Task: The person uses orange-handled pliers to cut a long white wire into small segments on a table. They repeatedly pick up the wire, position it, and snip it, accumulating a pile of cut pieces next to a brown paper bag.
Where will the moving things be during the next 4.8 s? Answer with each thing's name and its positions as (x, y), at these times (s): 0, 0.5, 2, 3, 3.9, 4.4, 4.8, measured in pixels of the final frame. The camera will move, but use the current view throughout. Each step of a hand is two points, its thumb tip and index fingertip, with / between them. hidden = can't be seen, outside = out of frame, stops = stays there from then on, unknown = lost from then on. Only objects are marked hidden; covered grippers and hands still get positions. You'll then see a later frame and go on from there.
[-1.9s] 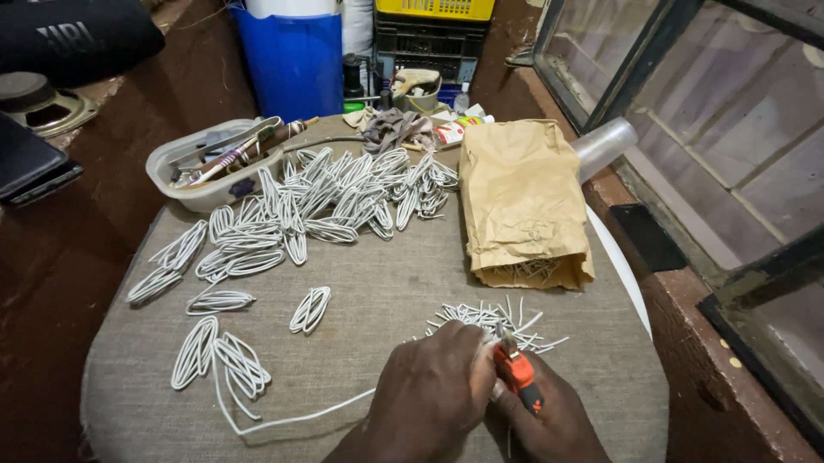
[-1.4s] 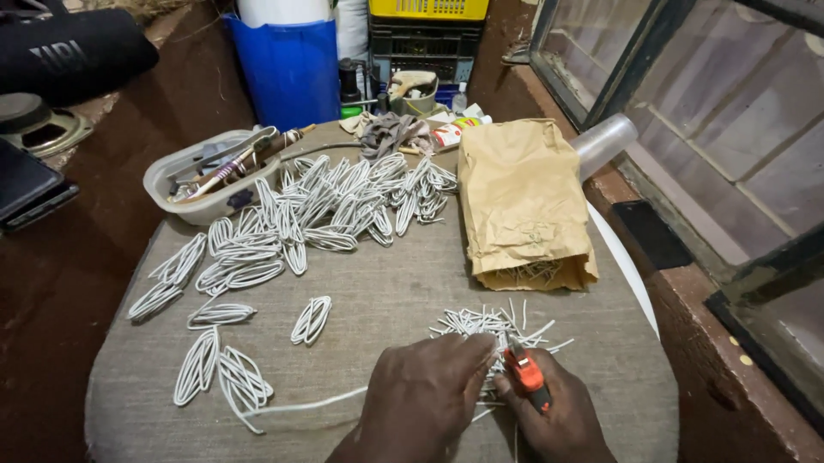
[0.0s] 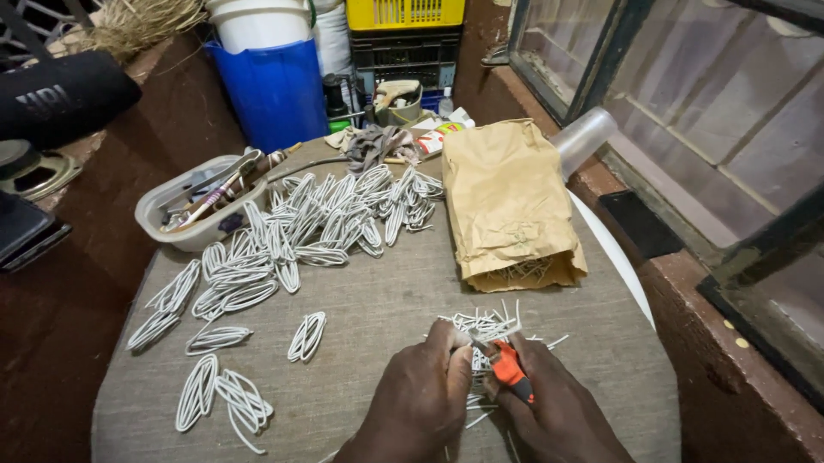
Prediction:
orange-handled pliers: (505, 364) (499, 363) (509, 371) (509, 370) (521, 388) (502, 369) (512, 367)
long white wire: (330, 455) (329, 437) (466, 345) (348, 403) (430, 366) (470, 348) (476, 350)
left hand: (469, 354)/(457, 354) (469, 350)/(456, 349) (466, 352)/(461, 353) (474, 356)/(474, 360) (458, 340)/(473, 325) (467, 350)/(468, 356) (465, 354)/(446, 374)
right hand: (497, 389)/(510, 333) (481, 382)/(489, 352) (496, 394)/(500, 343) (485, 389)/(477, 371) (512, 414)/(505, 355) (487, 392)/(493, 341) (489, 385)/(488, 357)

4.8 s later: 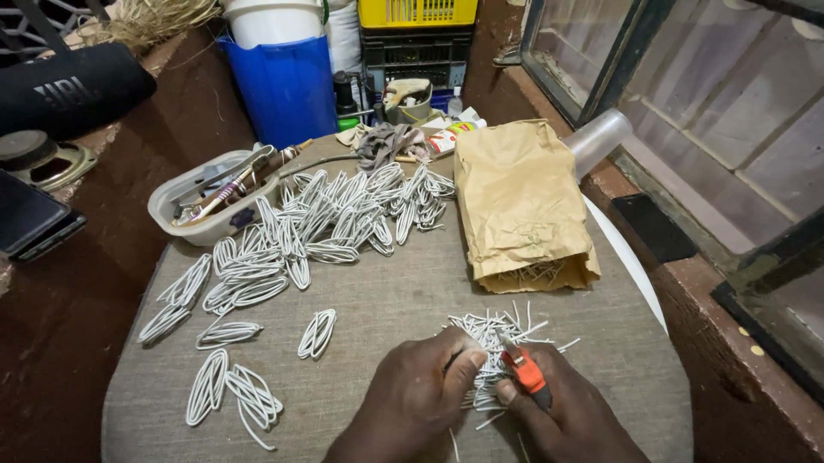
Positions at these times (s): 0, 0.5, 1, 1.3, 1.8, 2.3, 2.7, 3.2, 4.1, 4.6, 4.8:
orange-handled pliers: (524, 369) (528, 364) (530, 376) (533, 376) (513, 370) (539, 365) (541, 360) (530, 370) (511, 371) (526, 367) (532, 362)
long white wire: (489, 351) (532, 334) (469, 341) (480, 342) (492, 345) (520, 335) (522, 331) (515, 335) (504, 341) (505, 337) (510, 335)
left hand: (478, 355)/(459, 374) (488, 360)/(493, 354) (460, 352)/(463, 354) (477, 346)/(474, 354) (483, 355)/(467, 377) (489, 352)/(507, 348) (492, 348)/(496, 366) (455, 314)/(470, 353) (476, 351)/(480, 376) (476, 349)/(503, 368) (488, 351)/(518, 364)
right hand: (501, 387)/(500, 358) (501, 370)/(500, 374) (516, 392)/(513, 352) (529, 399)/(517, 361) (512, 395)/(507, 344) (515, 378)/(514, 348) (514, 371)/(514, 394) (513, 388)/(511, 359) (493, 390)/(494, 345) (497, 380)/(485, 379) (509, 370)/(507, 354)

